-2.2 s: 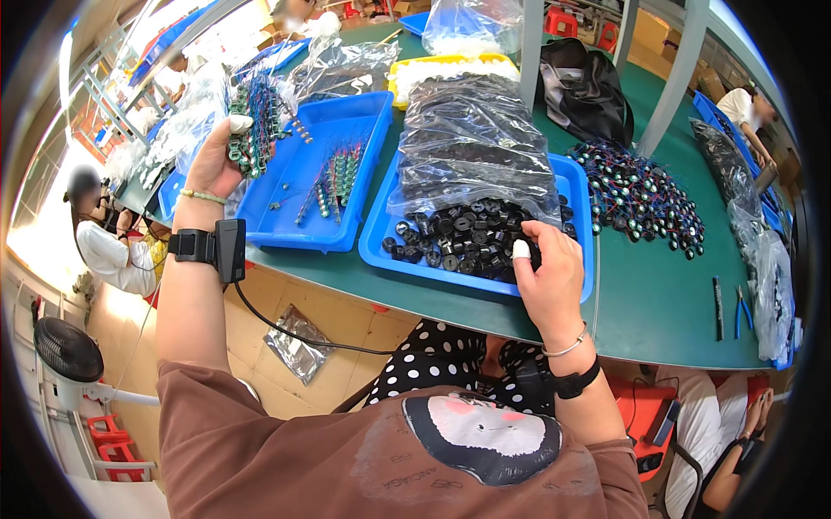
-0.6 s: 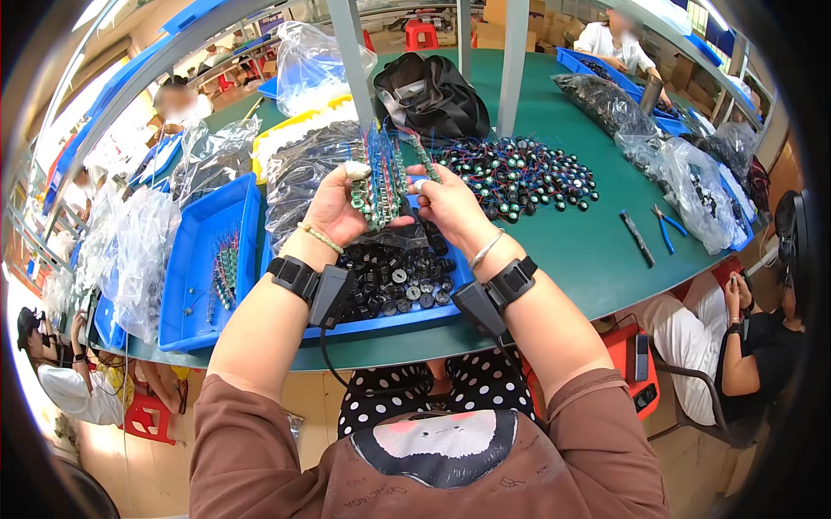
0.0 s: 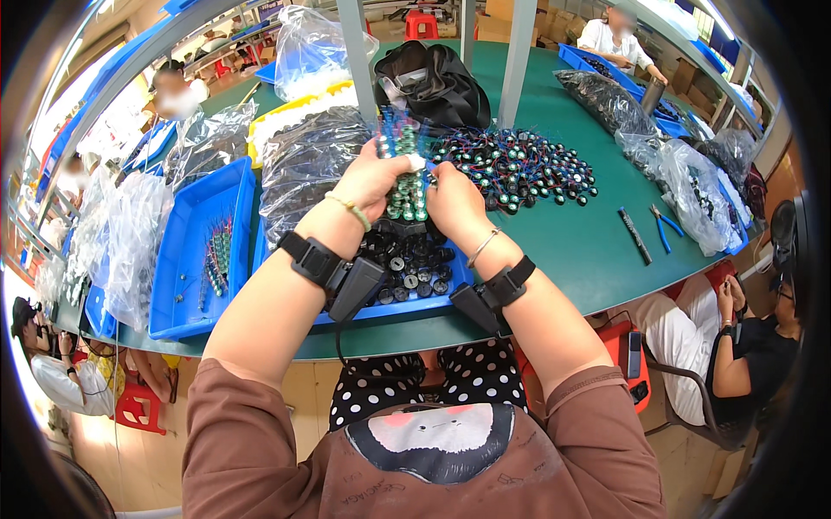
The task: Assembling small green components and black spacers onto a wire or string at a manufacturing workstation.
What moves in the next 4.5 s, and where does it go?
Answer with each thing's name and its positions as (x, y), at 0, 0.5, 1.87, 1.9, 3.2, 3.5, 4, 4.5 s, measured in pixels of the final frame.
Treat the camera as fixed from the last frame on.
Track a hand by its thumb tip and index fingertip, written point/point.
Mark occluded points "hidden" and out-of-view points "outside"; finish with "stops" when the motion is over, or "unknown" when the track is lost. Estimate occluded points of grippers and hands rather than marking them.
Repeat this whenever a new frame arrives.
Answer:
bundle of green wired circuit board strips: (405, 175) (417, 197) stops
single green circuit board strip: (430, 169) (440, 208) (452, 202) stops
small round green wired board: (179, 299) (179, 299) (179, 299) (179, 299) hidden (171, 266) (498, 272) (488, 257)
left hand: (415, 158)/(404, 140) (391, 159)/(391, 143) (160, 282)/(150, 261) (167, 285)/(157, 262) (187, 298)/(189, 291) (168, 267)/(170, 259) (489, 278)/(500, 268) (370, 258)/(379, 226)
right hand: (432, 190)/(439, 178) (460, 202)/(454, 186) (507, 158)/(499, 144) (513, 156)/(505, 141) (557, 253)/(551, 236) (565, 256)/(561, 237) (554, 255)/(543, 241) (545, 256)/(536, 236)

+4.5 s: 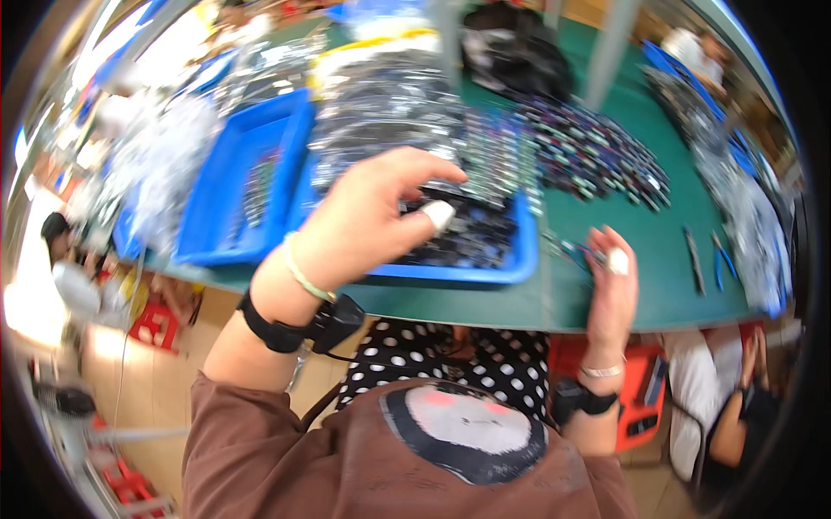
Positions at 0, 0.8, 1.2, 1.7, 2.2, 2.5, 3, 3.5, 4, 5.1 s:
small bunch of green circuit board strips: (260, 188) (260, 188) (260, 188) (260, 188) (260, 188) (260, 188) (264, 182) (272, 180) (273, 175) (258, 183)
single green circuit board strip: (237, 218) (237, 218) (237, 218) (237, 218) (237, 218) (239, 208) (243, 194) (236, 151) (261, 152) hidden
left hand: (433, 213)/(449, 179) (212, 242)/(214, 233) (370, 216)/(370, 206) (528, 227)/(534, 205) (243, 230)/(236, 220) (255, 209)/(242, 207) (258, 215)/(251, 206) (251, 176)/(240, 153) (271, 180)/(253, 158) (384, 256)/(398, 232)
right hand: (612, 255)/(605, 230) (625, 264)/(626, 241) (620, 265)/(618, 242) (579, 269)/(581, 237) (582, 273)/(586, 240) (583, 270)/(585, 241) (583, 268)/(586, 239) (583, 269)/(586, 243) (580, 268)/(582, 245) (594, 279)/(599, 264)

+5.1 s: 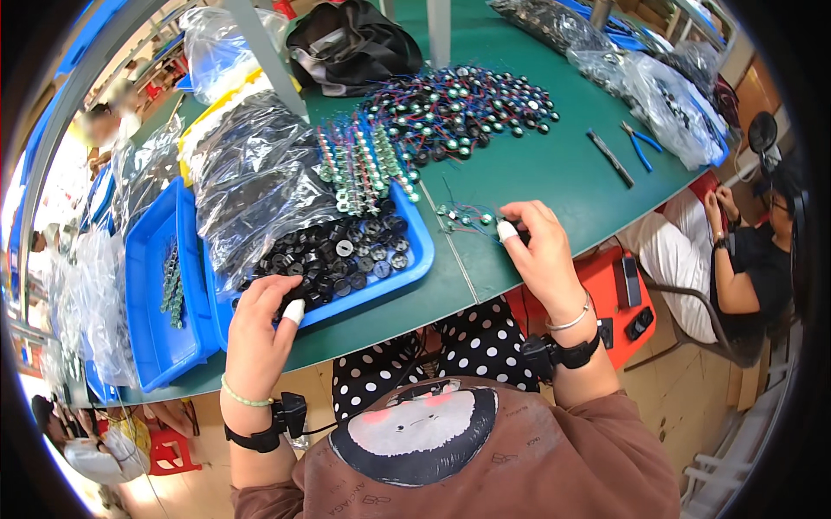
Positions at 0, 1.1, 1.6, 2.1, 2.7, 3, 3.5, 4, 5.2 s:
small round green wired board: (487, 219) (470, 248) (437, 342) (430, 338) (426, 333) (426, 332) (422, 327) (411, 327) hidden
round black plastic spacer: hidden (397, 314) (414, 333) (416, 332) (419, 334) (419, 333) (416, 331) (405, 323) hidden
left hand: (295, 306)/(296, 279) (385, 320)/(393, 296) (408, 351)/(412, 310) (414, 351)/(417, 316) (415, 352)/(420, 321) (416, 351)/(420, 320) (410, 348)/(417, 315) (402, 337)/(407, 311) (410, 359)/(424, 341)
right hand: (509, 229)/(508, 212) (470, 266)/(462, 239) (448, 345)/(422, 330) (440, 340)/(437, 336) (434, 335)/(436, 335) (433, 335)/(435, 334) (428, 333)/(433, 330) (423, 330)/(420, 339) (414, 355)/(416, 335)

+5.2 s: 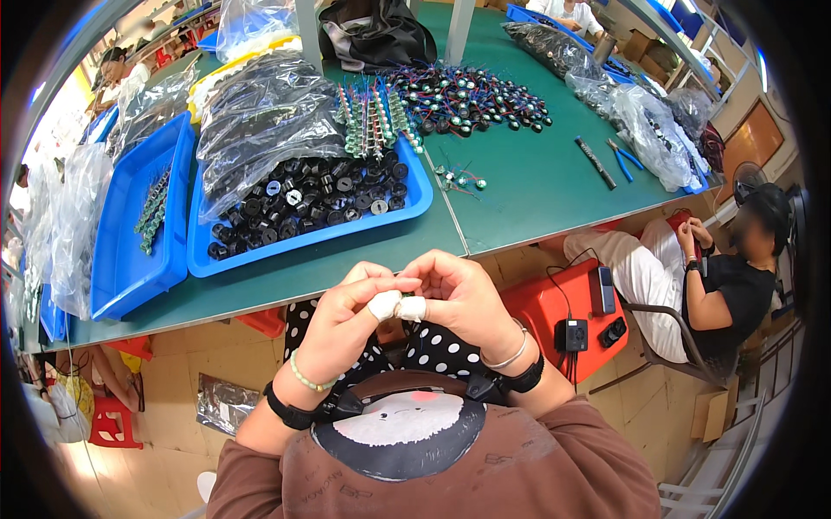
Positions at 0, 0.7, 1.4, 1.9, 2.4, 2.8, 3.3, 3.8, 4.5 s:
small round green wired board: hidden (417, 300) (410, 278) hidden hidden hidden hidden hidden hidden
round black plastic spacer: hidden (414, 297) (410, 277) hidden hidden hidden hidden hidden hidden
small round green wired board: (480, 184) (480, 184) (480, 184) (480, 184) (477, 185) (466, 213) (426, 258) (423, 262) (419, 266)
left hand: (396, 303)/(414, 287) (416, 323)/(407, 292) (400, 294)/(403, 267) (366, 276)/(366, 237) (327, 249)/(331, 220) (402, 276)/(408, 239) (406, 275)/(407, 263) (391, 273)/(388, 249) (327, 215)/(327, 197)
right hand: (402, 300)/(405, 282) (411, 305)/(411, 293) (423, 276)/(402, 274) (491, 171)/(478, 154) (483, 186)/(487, 176) (472, 219)/(473, 208) (442, 251)/(440, 245) (410, 284)/(388, 250) (423, 277)/(419, 259)

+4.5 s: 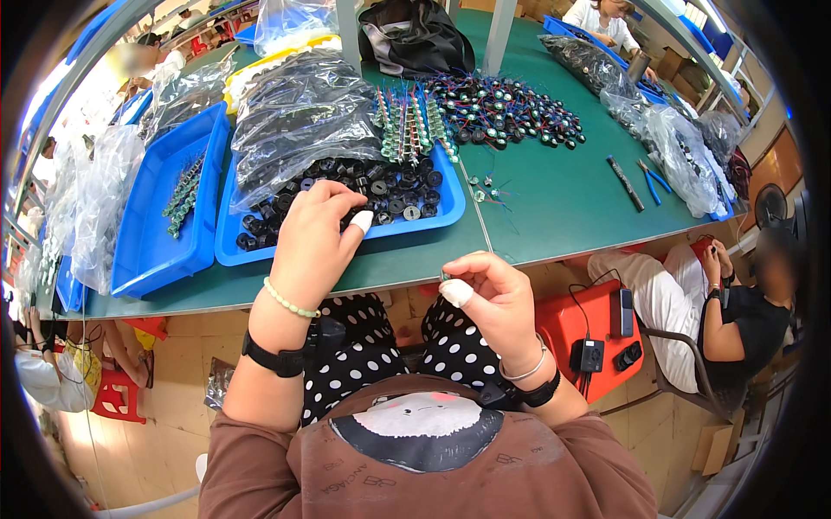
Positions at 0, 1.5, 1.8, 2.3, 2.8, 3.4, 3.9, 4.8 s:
left hand: (358, 217)/(359, 199) (434, 214)/(425, 210) (434, 209)/(436, 191) (431, 282)/(442, 248) (430, 294)/(437, 260) (434, 294)/(437, 262) (430, 283)/(435, 253) (431, 281)/(431, 250)

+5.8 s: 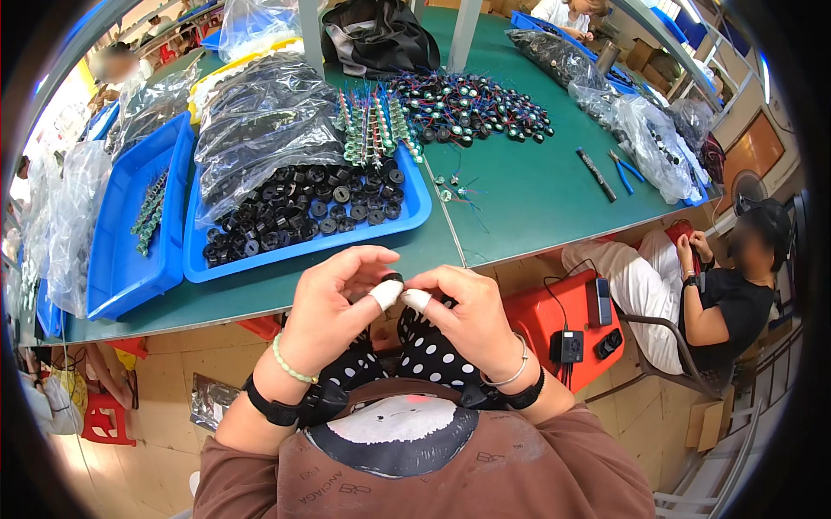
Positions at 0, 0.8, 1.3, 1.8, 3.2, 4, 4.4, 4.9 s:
small round green wired board: hidden hidden (467, 147) (451, 142) (425, 273) (438, 260) (429, 262) (435, 256)
left hand: (395, 294)/(394, 261) (373, 224)/(373, 203) (375, 211)/(377, 192) (385, 244)/(389, 206) (396, 284)/(406, 270) (346, 237)/(358, 221) (379, 216)/(377, 206) (391, 223)/(386, 213)
right hand: (419, 290)/(416, 281) (465, 167)/(463, 157) (471, 152)/(469, 145) (458, 152)/(452, 142) (430, 274)/(424, 257) (447, 261)/(432, 256) (435, 272)/(416, 253) (442, 263)/(435, 264)

